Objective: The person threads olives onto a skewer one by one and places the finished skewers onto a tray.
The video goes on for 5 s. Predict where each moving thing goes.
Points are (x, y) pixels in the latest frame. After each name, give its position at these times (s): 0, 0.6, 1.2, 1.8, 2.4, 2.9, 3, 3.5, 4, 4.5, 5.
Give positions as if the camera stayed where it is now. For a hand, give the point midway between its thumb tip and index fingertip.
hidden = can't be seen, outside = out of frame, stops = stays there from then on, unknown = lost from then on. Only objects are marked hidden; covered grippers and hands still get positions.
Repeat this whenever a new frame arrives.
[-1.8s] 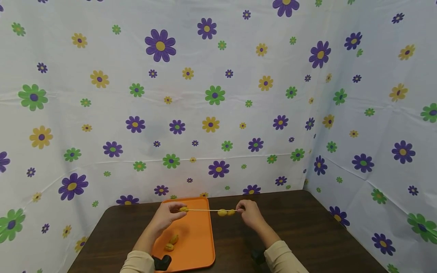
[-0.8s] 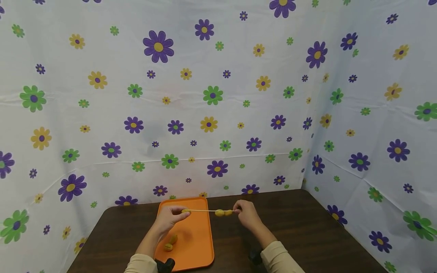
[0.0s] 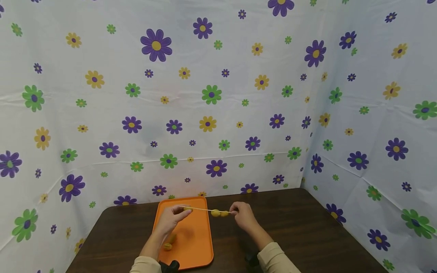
wooden skewer with olives: (207, 210) (205, 211) (203, 210) (201, 209) (202, 206) (210, 204) (210, 204) (209, 207) (209, 209) (208, 217) (207, 220)
green olive: (186, 210) (188, 209) (192, 210) (198, 210) (200, 209) (208, 205) (208, 206) (207, 209) (207, 211) (206, 219) (206, 222)
green olive: (172, 238) (172, 238) (172, 238) (172, 238) (172, 238) (172, 238) (172, 238) (174, 237) (175, 225) (177, 221) (177, 221)
left hand: (189, 212) (188, 209) (193, 210) (198, 211) (197, 212) (174, 229) (174, 235) (171, 241) (175, 228) (177, 225) (178, 226)

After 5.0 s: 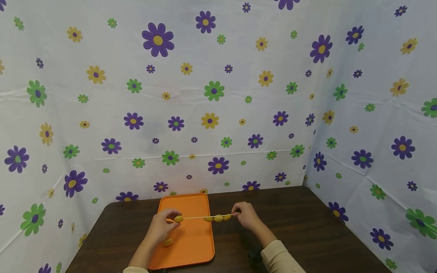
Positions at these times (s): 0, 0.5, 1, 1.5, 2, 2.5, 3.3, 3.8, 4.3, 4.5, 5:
wooden skewer with olives: (209, 217) (210, 216) (210, 210) (211, 208) (212, 208) (210, 206) (208, 204) (207, 203) (206, 203) (207, 203) (218, 201)
green olive: (208, 219) (210, 219) (210, 212) (210, 210) (211, 209) (210, 208) (207, 206) (205, 205) (206, 206) (206, 205) (217, 203)
green olive: (179, 218) (182, 219) (184, 209) (184, 205) (185, 204) (187, 203) (189, 203) (192, 203) (195, 205) (196, 204) (207, 202)
left hand: (179, 223) (183, 222) (184, 210) (182, 207) (183, 205) (185, 204) (189, 205) (192, 205) (194, 205) (194, 206) (170, 231)
right hand: (233, 217) (234, 217) (234, 215) (235, 214) (236, 213) (235, 211) (233, 208) (231, 207) (231, 207) (232, 206) (241, 207)

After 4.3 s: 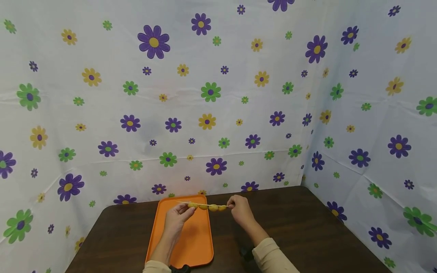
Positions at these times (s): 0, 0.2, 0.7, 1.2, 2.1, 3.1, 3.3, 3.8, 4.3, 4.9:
wooden skewer with olives: (204, 205) (205, 205) (216, 202) (213, 205) (208, 209) (207, 211) (207, 211) stops
green olive: (203, 207) (204, 206) (215, 205) (212, 207) (206, 212) (207, 214) (207, 213) (206, 215) stops
green olive: (193, 206) (194, 205) (205, 203) (202, 206) (197, 211) (196, 214) (196, 213) (196, 215) stops
green olive: (167, 246) (167, 246) (167, 246) (166, 245) (173, 224) (180, 213) (181, 213) (178, 213) (178, 212) (180, 216)
left hand: (192, 207) (192, 208) (168, 233) (166, 251) (172, 228) (180, 216) (180, 215) (178, 214) (178, 214) (181, 218)
right hand: (229, 208) (230, 207) (240, 208) (237, 210) (232, 213) (232, 215) stops

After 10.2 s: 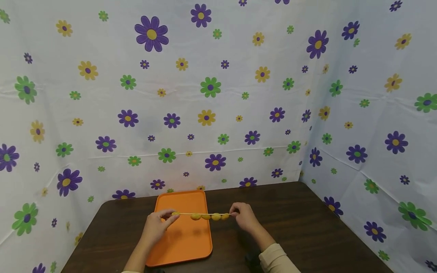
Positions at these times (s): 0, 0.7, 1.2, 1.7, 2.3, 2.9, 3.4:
wooden skewer with olives: (206, 214) (207, 216) (207, 216) (206, 216) (201, 215) (200, 209) (193, 210)
green olive: (206, 217) (207, 219) (207, 219) (206, 219) (201, 218) (197, 210) (190, 210)
green olive: (196, 217) (197, 219) (196, 220) (196, 220) (190, 217) (189, 207) (183, 207)
green olive: (175, 215) (180, 217) (182, 218) (184, 219) (179, 217) (182, 205) (178, 204)
left hand: (177, 217) (183, 219) (186, 220) (187, 221) (174, 213) (162, 216) (160, 217)
right hand: (231, 216) (232, 217) (233, 217) (232, 217) (226, 218) (219, 217) (209, 218)

